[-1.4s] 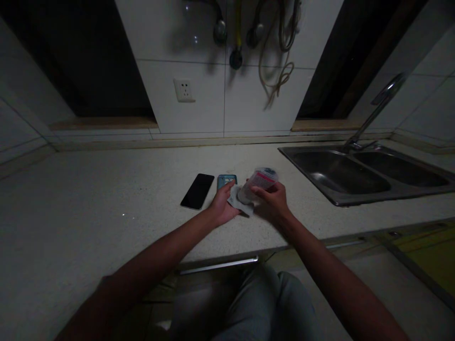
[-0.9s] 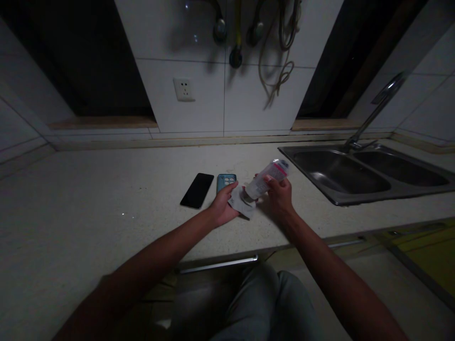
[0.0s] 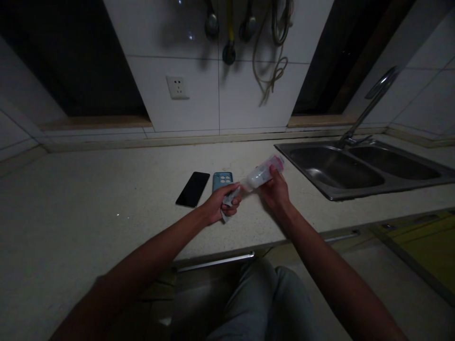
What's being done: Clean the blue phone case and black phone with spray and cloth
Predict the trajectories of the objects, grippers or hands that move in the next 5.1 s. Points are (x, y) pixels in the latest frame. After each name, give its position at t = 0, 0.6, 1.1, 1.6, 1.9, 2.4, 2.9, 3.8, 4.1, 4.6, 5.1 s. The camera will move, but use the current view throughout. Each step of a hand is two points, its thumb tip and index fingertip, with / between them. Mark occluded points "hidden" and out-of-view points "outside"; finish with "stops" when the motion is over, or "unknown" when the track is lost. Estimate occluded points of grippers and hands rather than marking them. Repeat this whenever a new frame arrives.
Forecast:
clear bottle with pink label: (262, 174) (260, 177) (269, 171) (279, 168) stops
small grey cloth: (228, 202) (228, 204) (228, 201) (220, 187) (222, 188) (232, 188) (232, 188) (238, 189) (243, 188) (240, 189) (249, 179)
blue phone case: (222, 181) (222, 181) (222, 181) (222, 181) (222, 181) (222, 181) (222, 181) (223, 196) (234, 198) stops
left hand: (240, 184)/(244, 192) (245, 190)/(238, 195) (244, 188)/(246, 192) (219, 167)/(224, 170) (219, 167)/(225, 170) unknown
right hand: (270, 166)/(268, 164) (247, 186)/(253, 173) (260, 173)/(266, 168) (269, 170)/(276, 174) (290, 171)/(295, 170) (229, 186)/(229, 177) (241, 177)/(242, 183) (244, 177)/(245, 183) (247, 175)/(252, 183) (247, 174)/(249, 180) (259, 169)/(258, 173)

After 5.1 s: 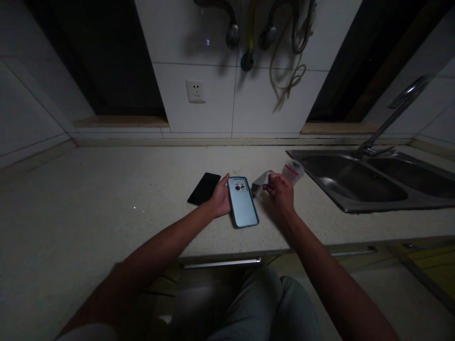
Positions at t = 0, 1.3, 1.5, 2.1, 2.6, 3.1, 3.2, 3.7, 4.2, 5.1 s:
small grey cloth: (261, 183) (241, 205) (243, 197) (238, 178) (237, 206) (245, 188) (242, 192) (228, 208) (243, 189) (253, 188)
blue phone case: (242, 202) (233, 198) (235, 199) (232, 208) (234, 196) (236, 205) (236, 207) (234, 196) stops
left hand: (231, 174)/(247, 183) (222, 171)/(243, 184) (226, 171)/(244, 184) (227, 171)/(245, 182) (223, 171)/(244, 185) (232, 173)/(248, 185) (232, 173)/(247, 185) (226, 171)/(241, 182) (236, 172)/(242, 184) (235, 176)/(235, 179)
right hand: (271, 174)/(270, 178) (245, 228)/(233, 223) (249, 215)/(237, 211) (230, 189)/(222, 185) (236, 227)/(227, 226) (246, 184)/(240, 183) (239, 181)/(232, 179) (230, 198)/(226, 196) (253, 179)/(252, 182) (257, 178)/(256, 182)

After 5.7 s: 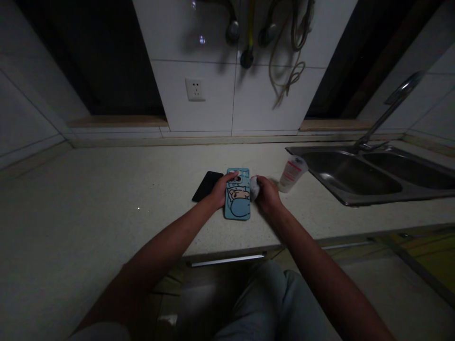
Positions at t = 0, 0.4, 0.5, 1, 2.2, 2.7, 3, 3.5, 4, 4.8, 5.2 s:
small grey cloth: (254, 187) (254, 189) (254, 188) (257, 190) (258, 178) (237, 181) (234, 205) (255, 193) (249, 199) (238, 208) (247, 204)
blue phone case: (237, 194) (237, 193) (237, 194) (240, 198) (243, 200) (242, 208) (241, 192) (242, 200) (243, 201) (242, 193) (241, 198)
left hand: (239, 174)/(240, 177) (236, 174)/(236, 177) (236, 174)/(237, 177) (240, 176)/(246, 180) (237, 173)/(252, 179) (230, 171)/(250, 177) (227, 170)/(249, 179) (232, 171)/(249, 177) (234, 171)/(250, 177) (228, 170)/(249, 178) (231, 175)/(248, 177)
right hand: (256, 177)/(253, 179) (258, 176)/(258, 179) (259, 175)/(258, 178) (258, 170)/(261, 180) (269, 170)/(266, 173) (237, 193)/(234, 195) (239, 221)/(233, 223) (254, 207)/(251, 210) (244, 175)/(241, 175) (244, 229)/(231, 225) (257, 220)/(248, 212)

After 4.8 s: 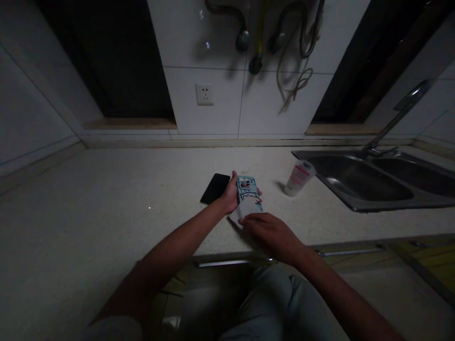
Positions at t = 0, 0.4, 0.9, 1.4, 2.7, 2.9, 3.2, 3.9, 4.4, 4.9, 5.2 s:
small grey cloth: (246, 210) (255, 206) (254, 187) (243, 196) (261, 215) (292, 214) (279, 228) (284, 216) (280, 213) (285, 213) (282, 209)
blue phone case: (249, 195) (247, 200) (249, 203) (246, 188) (245, 197) (242, 196) (254, 197) (265, 198) stops
black phone: (215, 189) (215, 189) (215, 189) (215, 189) (215, 189) (215, 189) (215, 189) (220, 187) (219, 191) (242, 189) (248, 194)
left hand: (236, 173)/(256, 181) (238, 177)/(255, 180) (241, 178)/(251, 178) (236, 177)/(252, 177) (235, 169)/(246, 182) (240, 168)/(246, 181) (257, 179)/(251, 181) (229, 185)/(216, 174) (233, 188)/(223, 182) (238, 173)/(249, 178) (234, 171)/(256, 182)
right hand: (252, 231)/(239, 227) (265, 223)/(256, 215) (256, 180)/(251, 179) (244, 213)/(234, 206) (277, 200)/(272, 200) (282, 192)/(280, 196) (265, 199)/(261, 203) (276, 197)/(273, 199) (280, 197)/(276, 199) (284, 195)/(280, 197) (284, 191)/(286, 189)

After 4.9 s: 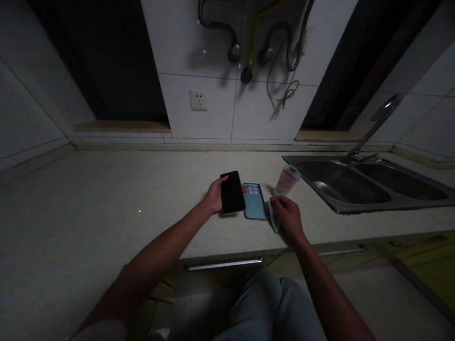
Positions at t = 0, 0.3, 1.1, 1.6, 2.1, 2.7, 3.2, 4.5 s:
small grey cloth: (273, 216) (271, 212) (259, 206) (264, 203) (246, 174) (236, 208) (239, 195) (244, 203)
left hand: (229, 177)/(239, 182) (225, 175)/(246, 186) (226, 176)/(249, 185) (227, 176)/(248, 186) (227, 177)/(248, 185) (224, 177)/(246, 181) (229, 179)/(247, 184) (221, 176)/(244, 180)
right hand: (272, 198)/(269, 200) (273, 195)/(275, 193) (253, 193)/(253, 189) (270, 211)/(268, 212) (246, 180)/(243, 178) (239, 226)/(227, 221) (242, 203)/(238, 189) (250, 218)/(238, 217)

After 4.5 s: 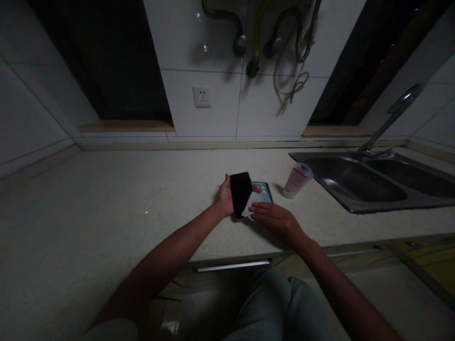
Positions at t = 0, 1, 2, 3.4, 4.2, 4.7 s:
small grey cloth: (253, 204) (262, 196) (290, 210) (296, 212) stops
blue phone case: (264, 193) (264, 193) (264, 193) (252, 202) (251, 207) (251, 206)
left hand: (228, 175)/(252, 179) (225, 173)/(244, 178) (232, 178)/(245, 183) (232, 182)/(232, 183) (234, 179)/(239, 182) (236, 182)/(234, 181)
right hand: (260, 220)/(248, 218) (264, 183)/(261, 184) (293, 206)/(297, 195) (248, 195)/(251, 188) (251, 194)/(251, 194) (249, 200)/(246, 194)

